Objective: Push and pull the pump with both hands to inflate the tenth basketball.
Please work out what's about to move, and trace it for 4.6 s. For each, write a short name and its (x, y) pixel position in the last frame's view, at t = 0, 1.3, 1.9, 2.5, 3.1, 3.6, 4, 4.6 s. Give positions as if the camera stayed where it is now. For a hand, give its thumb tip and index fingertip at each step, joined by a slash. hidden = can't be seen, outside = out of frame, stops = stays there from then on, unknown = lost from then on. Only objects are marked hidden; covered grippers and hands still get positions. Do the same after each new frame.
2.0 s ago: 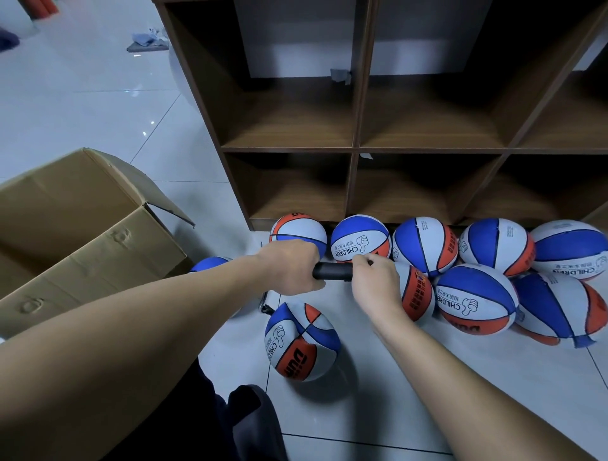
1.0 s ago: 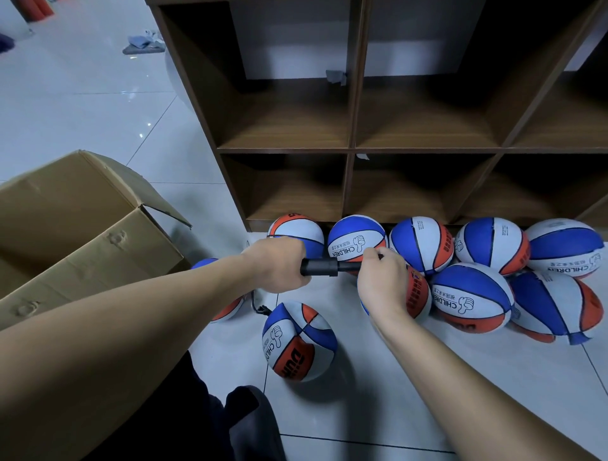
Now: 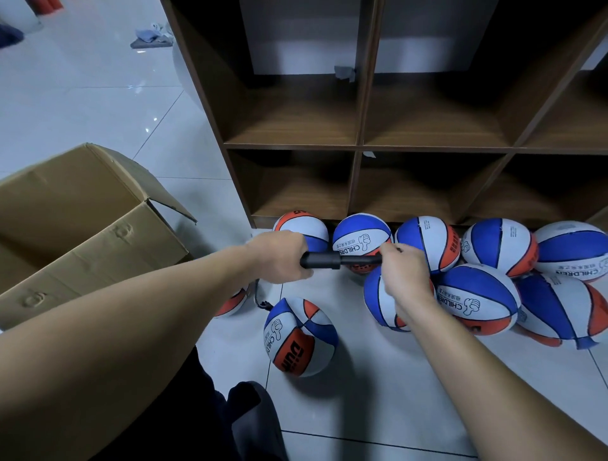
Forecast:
left hand: (310, 268)/(290, 267) (315, 272)/(303, 273) (305, 270)/(287, 267) (313, 264)/(297, 266) (317, 269)/(304, 271) (301, 267)/(284, 268) (305, 268)/(291, 270) (315, 271)/(303, 273)
right hand: (387, 253)/(396, 264) (361, 257)/(360, 273) (398, 252)/(410, 260) (386, 242)/(384, 257) (360, 249)/(359, 267) (402, 252)/(412, 261) (381, 250)/(377, 267) (361, 257)/(361, 273)

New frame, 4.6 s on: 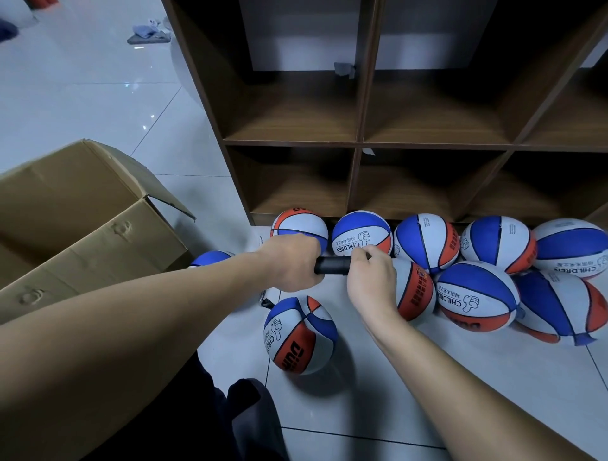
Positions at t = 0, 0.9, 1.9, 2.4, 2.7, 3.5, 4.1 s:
black hand pump: (333, 265) (326, 258) (332, 267) (324, 259) (328, 259) (332, 266) (322, 262)
left hand: (315, 268)/(303, 270) (298, 261)/(290, 262) (315, 272)/(304, 271) (299, 269)/(286, 266) (303, 264)/(291, 266) (313, 270)/(304, 270) (295, 272)/(282, 268)
right hand: (362, 253)/(362, 269) (388, 254)/(386, 266) (357, 257)/(360, 269) (401, 250)/(413, 257) (387, 249)/(386, 262) (359, 254)/(356, 271) (395, 258)/(408, 267)

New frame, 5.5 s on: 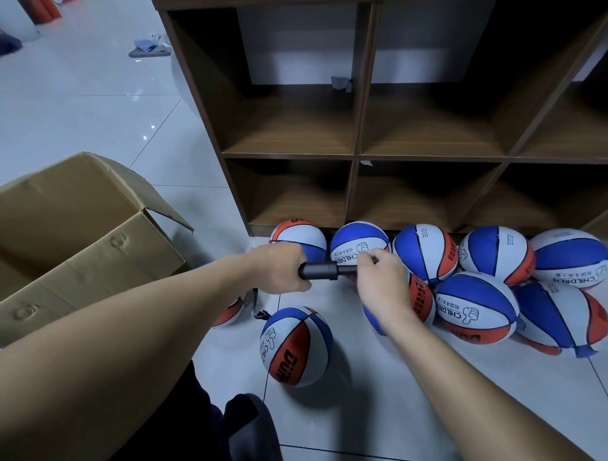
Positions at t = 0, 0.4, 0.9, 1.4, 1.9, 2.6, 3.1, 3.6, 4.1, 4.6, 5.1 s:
black hand pump: (327, 271) (327, 269) (333, 274) (328, 279) (317, 272) (329, 281) (332, 285) (326, 276) (325, 281) (333, 285) (332, 288)
left hand: (306, 282)/(290, 279) (303, 276)/(286, 276) (309, 277)/(296, 280) (313, 283)/(301, 285) (293, 282)/(280, 279) (305, 284)/(295, 285) (314, 288)/(304, 288) (299, 279)/(289, 280) (297, 282)/(288, 282) (307, 285)/(298, 285) (311, 290)/(302, 289)
right hand: (366, 258)/(368, 275) (401, 258)/(404, 274) (375, 258)/(369, 276) (358, 264)/(352, 281) (391, 260)/(397, 279) (375, 270)/(372, 286) (359, 272)/(355, 288) (379, 270)/(387, 282) (385, 274)/(381, 289) (372, 278)/(373, 291) (358, 282)/(356, 295)

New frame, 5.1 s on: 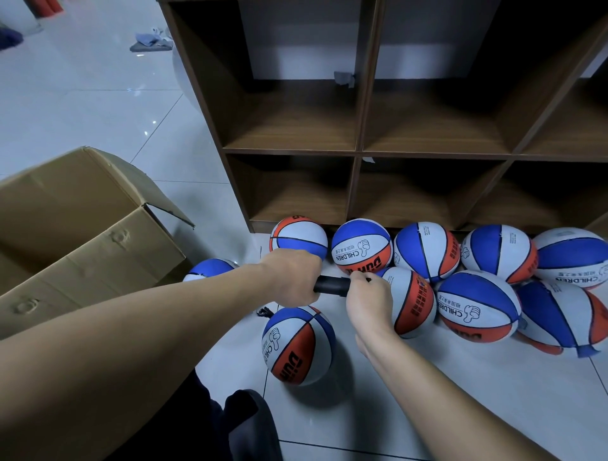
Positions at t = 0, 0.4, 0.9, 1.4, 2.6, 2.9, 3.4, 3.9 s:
black hand pump: (333, 285) (326, 270) (326, 273) (335, 278) (328, 267) (330, 270) (336, 275) (333, 275)
left hand: (312, 287)/(303, 285) (301, 275)/(287, 273) (299, 274)/(288, 276) (310, 281)/(299, 282) (305, 273)/(289, 273) (307, 275)/(293, 276) (317, 280)/(306, 281) (316, 280)/(304, 281)
right hand: (359, 279)/(357, 292) (384, 267)/(394, 275) (387, 267)/(387, 281) (369, 268)/(367, 283) (401, 259)/(411, 268) (385, 262)/(389, 274) (367, 259)/(366, 276) (360, 265)/(362, 278)

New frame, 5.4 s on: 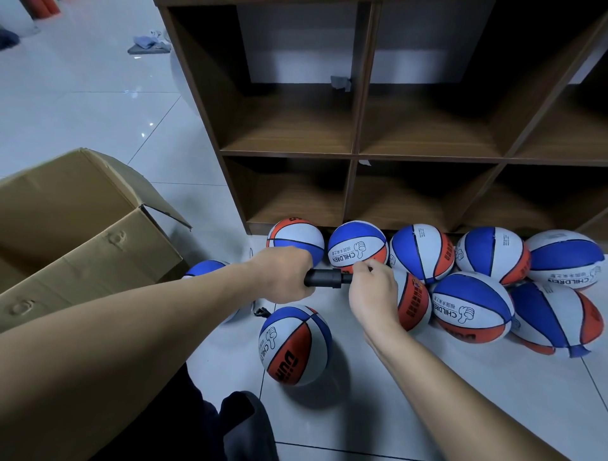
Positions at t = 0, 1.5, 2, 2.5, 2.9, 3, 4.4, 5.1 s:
left hand: (307, 282)/(294, 283) (308, 285)/(295, 288) (312, 287)/(300, 288) (297, 276)/(283, 276) (304, 280)/(290, 281) (305, 281)/(292, 283) (301, 275)/(286, 274) (313, 283)/(301, 286)
right hand: (363, 269)/(362, 283) (367, 274)/(368, 286) (355, 273)/(356, 288) (395, 269)/(406, 277) (381, 266)/(381, 280) (377, 268)/(376, 283) (395, 263)/(406, 267) (366, 267)/(363, 283)

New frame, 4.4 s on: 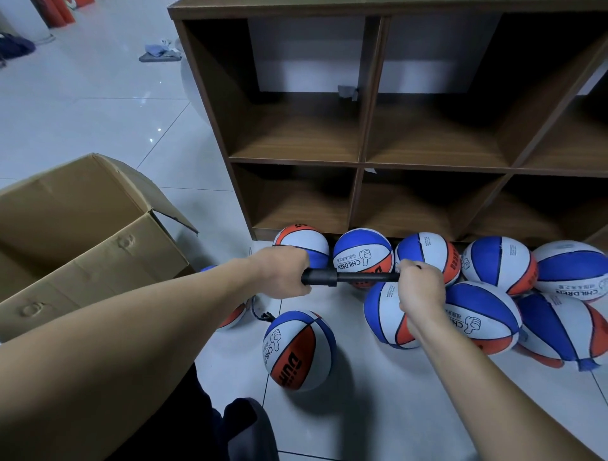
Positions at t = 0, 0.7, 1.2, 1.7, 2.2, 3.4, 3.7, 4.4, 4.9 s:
black hand pump: (329, 277) (338, 288) (342, 285) (330, 279) (339, 284) (328, 276) (329, 275) (334, 280) (308, 258)
left hand: (307, 282)/(292, 281) (319, 291)/(307, 293) (324, 291)/(312, 293) (307, 284)/(293, 284) (316, 288)/(303, 291) (303, 284)/(288, 282) (309, 280)/(293, 282) (320, 284)/(306, 287) (295, 271)/(285, 273)
right hand: (401, 272)/(413, 276) (372, 276)/(369, 291) (368, 274)/(370, 288) (405, 270)/(413, 277) (381, 271)/(380, 286) (404, 268)/(413, 273) (394, 264)/(400, 276) (361, 268)/(360, 284) (349, 274)/(343, 290)

